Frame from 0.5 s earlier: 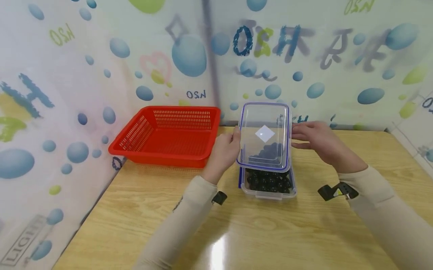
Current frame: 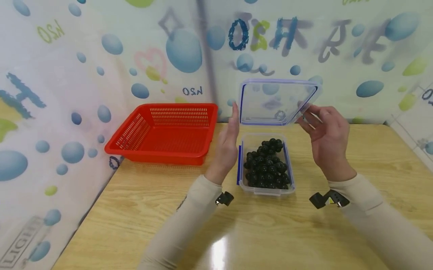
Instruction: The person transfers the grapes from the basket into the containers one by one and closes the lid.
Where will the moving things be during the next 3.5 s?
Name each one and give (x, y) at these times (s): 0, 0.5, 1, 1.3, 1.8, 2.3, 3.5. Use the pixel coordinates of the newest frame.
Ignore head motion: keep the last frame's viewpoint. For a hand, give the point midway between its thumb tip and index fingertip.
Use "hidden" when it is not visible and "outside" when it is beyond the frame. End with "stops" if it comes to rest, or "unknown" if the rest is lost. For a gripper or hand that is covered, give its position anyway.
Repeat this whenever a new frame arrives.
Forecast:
clear plastic lid with blue rim: (276, 102) (274, 136) (268, 158) (268, 158) (268, 159) stops
left hand: (232, 110) (242, 128) (242, 151) (242, 151) (243, 154) stops
right hand: (312, 113) (294, 125) (286, 146) (285, 146) (285, 148) (283, 148) (288, 151)

